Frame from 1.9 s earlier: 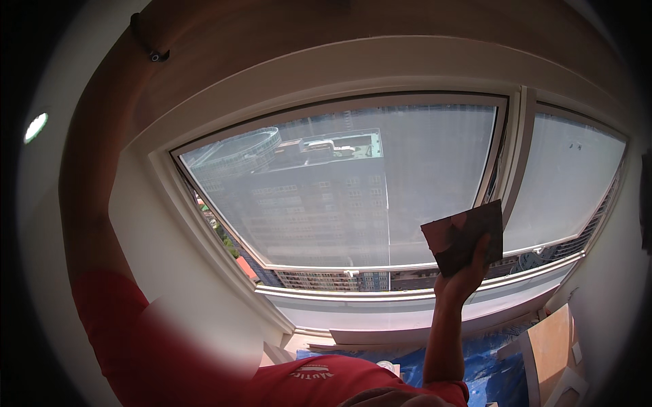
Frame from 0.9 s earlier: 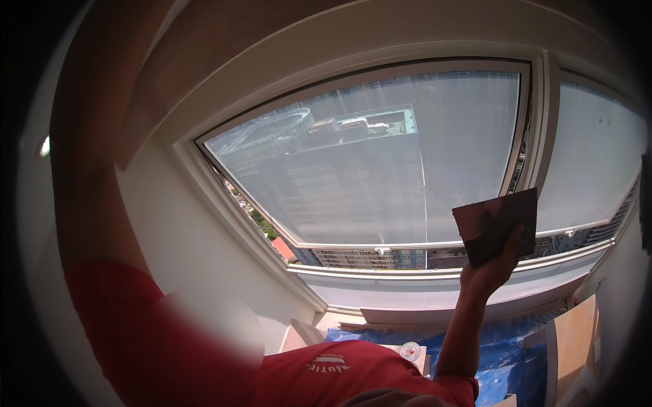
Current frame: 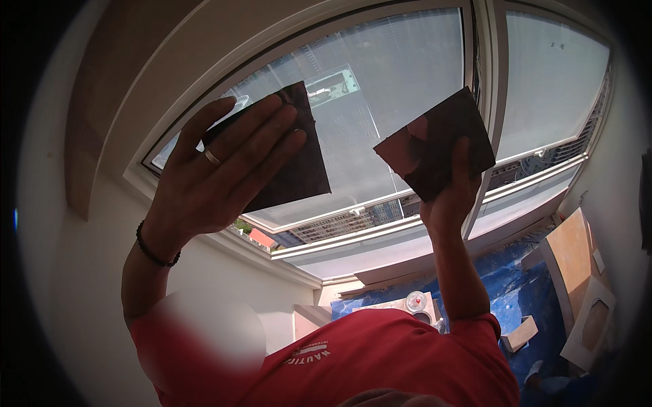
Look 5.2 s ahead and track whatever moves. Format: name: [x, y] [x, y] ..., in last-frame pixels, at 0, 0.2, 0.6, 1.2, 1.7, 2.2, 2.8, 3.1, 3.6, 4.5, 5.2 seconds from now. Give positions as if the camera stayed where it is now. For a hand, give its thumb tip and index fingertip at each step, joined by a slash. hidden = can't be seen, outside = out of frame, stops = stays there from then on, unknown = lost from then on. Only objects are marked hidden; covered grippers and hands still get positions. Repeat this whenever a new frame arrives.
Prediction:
larger metal putty scraper: [438, 143] [440, 149] [461, 151] [478, 149] [486, 153] [466, 145] [436, 141] [472, 160] [456, 150] [358, 143] [336, 167]
smaller metal putty scraper: [277, 151] [349, 194] [323, 152] hidden hidden outside outside hidden hidden hidden [239, 219]
left hand: [267, 161]/[295, 134] [338, 204]/[369, 186] [317, 159]/[344, 137] unknown
right hand: [466, 146]/[452, 127] [463, 147]/[453, 126] [487, 157]/[480, 135] [506, 154]/[494, 138] [513, 158]/[500, 145] [495, 146]/[484, 134] [466, 140]/[455, 126] [500, 163]/[490, 146] [480, 148]/[470, 132] [378, 135]/[376, 122] [358, 156]/[349, 145]

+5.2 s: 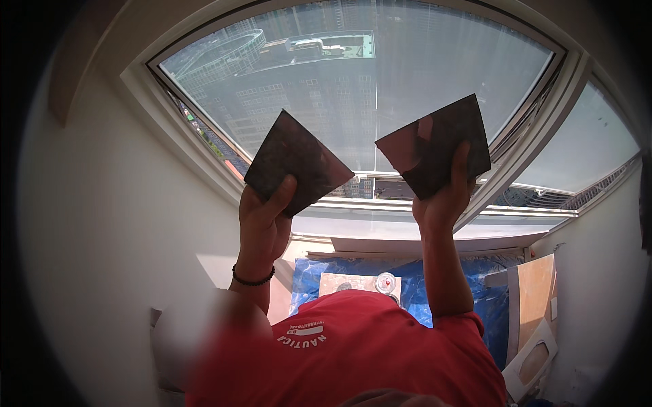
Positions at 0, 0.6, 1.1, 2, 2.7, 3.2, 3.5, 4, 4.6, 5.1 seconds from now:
larger metal putty scraper: [436, 146] [406, 152] [363, 180] [349, 132] [354, 143] [366, 104] [337, 99] [336, 86] [359, 88] [367, 92]
smaller metal putty scraper: [295, 164] [315, 184] [295, 176] [272, 161] [325, 137] [293, 128] [269, 143] [95, 93] [108, 58] [125, 40]
left hand: [278, 177]/[279, 149] [307, 181]/[313, 167] [295, 195]/[290, 167] [257, 160]/[262, 149] [310, 164]/[317, 146] [283, 149]/[297, 120] [263, 160]/[278, 133] [102, 89]/[86, 100] [119, 52]/[99, 66] [138, 32]/[109, 53]
right hand: [470, 148]/[455, 130] [432, 148]/[417, 136] [369, 173]/[371, 161] [364, 123]/[359, 116] [364, 133]/[347, 133] [377, 101]/[374, 94] [347, 92]/[352, 89] [336, 74]/[346, 71] [356, 76]/[371, 74] [364, 80]/[377, 79]

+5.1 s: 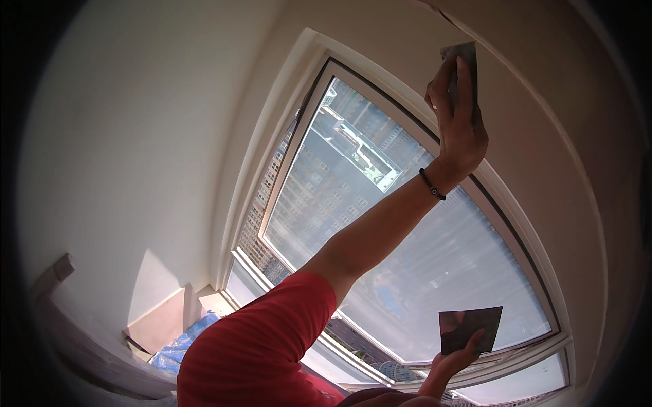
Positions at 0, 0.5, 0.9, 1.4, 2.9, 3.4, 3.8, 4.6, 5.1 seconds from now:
larger metal putty scraper: [470, 329] [468, 327] [469, 326] [469, 325] [462, 319] [460, 320] stops
smaller metal putty scraper: [463, 77] [403, 30] [361, 39] [352, 25] hidden hidden [328, 10] [291, 11] hidden
left hand: [465, 91]/[448, 51] [419, 32]/outside [389, 53]/[358, 10] [373, 31]/outside outside outside [337, 6]/outside [315, 0]/outside outside
right hand: [483, 329]/[477, 321] [481, 327]/[475, 320] [483, 325]/[475, 317] [482, 325]/[472, 315] [476, 318]/[467, 310] [475, 317]/[467, 309] stops

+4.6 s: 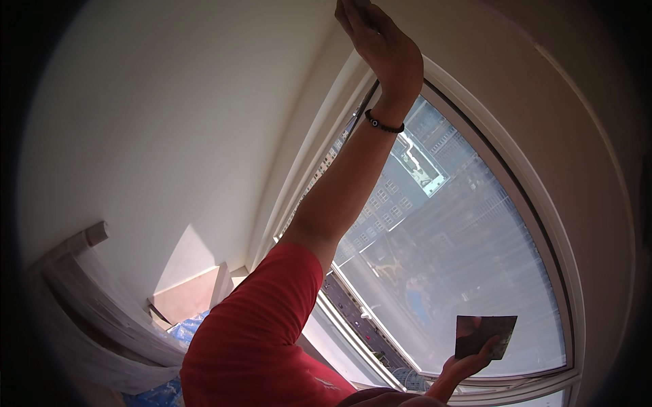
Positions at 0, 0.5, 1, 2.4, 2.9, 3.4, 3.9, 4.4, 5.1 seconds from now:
larger metal putty scraper: [484, 337] [483, 335] [482, 336] [470, 328] [430, 322] [433, 330] [444, 333] [453, 336] [441, 336]
smaller metal putty scraper: [361, 10] hidden hidden [479, 93] [423, 326] [403, 306] [391, 319] [398, 337] [432, 366]
left hand: [384, 2]/outside outside outside [458, 60]/[469, 38] [399, 339]/[422, 339] [403, 290]/[410, 279] [392, 314]/[390, 299] [401, 332]/[394, 312] [414, 384]/[436, 379]
right hand: [498, 337]/[493, 328] [497, 336]/[492, 329] [495, 336]/[491, 326] [482, 330]/[477, 317] [439, 319]/[429, 312] [445, 325]/[435, 318] [459, 335]/[451, 322] [463, 339]/[462, 330] [448, 340]/[435, 331]

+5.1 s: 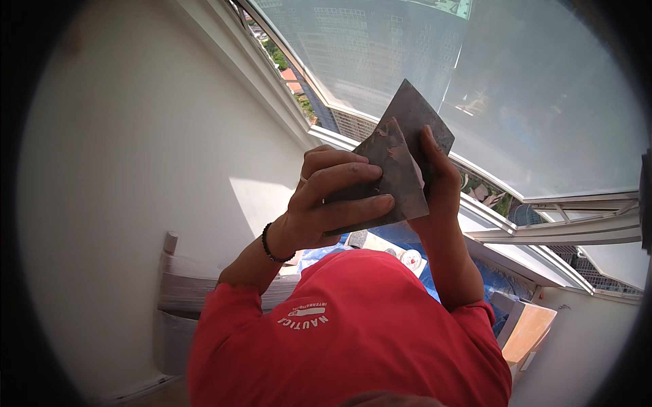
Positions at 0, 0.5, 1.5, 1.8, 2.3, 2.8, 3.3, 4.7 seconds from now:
larger metal putty scraper: [418, 127] [431, 140] [531, 160] [555, 208] [552, 217] [552, 222] [554, 220] [557, 232]
smaller metal putty scraper: [381, 179] [318, 150] hidden hidden hidden hidden hidden hidden
left hand: [374, 219]/[390, 203] [314, 166]/[340, 147] outside/[106, 1] unknown
right hand: [434, 129]/[403, 122] [456, 130]/[442, 118] [550, 163]/[547, 151] [570, 211]/[571, 197] [568, 222]/[566, 205] [569, 227]/[568, 211] [570, 224]/[571, 207] [574, 241]/[571, 221]

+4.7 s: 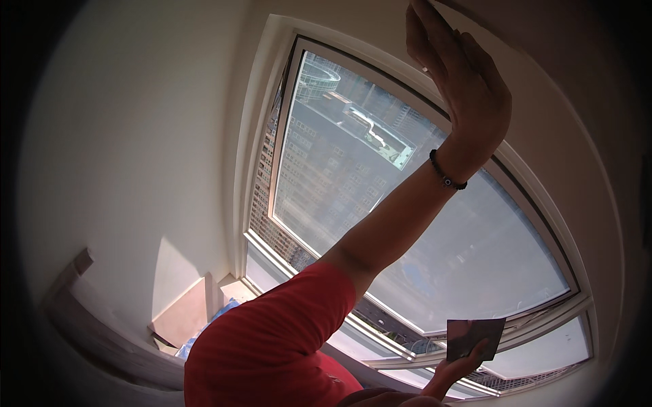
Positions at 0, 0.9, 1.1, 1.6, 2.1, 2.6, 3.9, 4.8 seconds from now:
larger metal putty scraper: [474, 339] [473, 344] [473, 347] [471, 346] [473, 342] [472, 330] [444, 314] [432, 321]
smaller metal putty scraper: [448, 26] [467, 69] [493, 42] [459, 43] [373, 34] [398, 13] [382, 295] [413, 325]
left hand: [470, 37]/outside [493, 92]/[448, 38] [501, 61]/[454, 15] [474, 58]/[433, 5] [402, 53]/[354, 12] [418, 17]/outside [381, 285]/[386, 278] [386, 337]/[419, 342]
right hand: [488, 339]/[483, 332] [486, 345]/[481, 339] [486, 347]/[482, 340] [486, 346]/[481, 339] [487, 343]/[481, 335] [485, 332]/[479, 321] [459, 314]/[456, 305] [442, 321]/[429, 309]

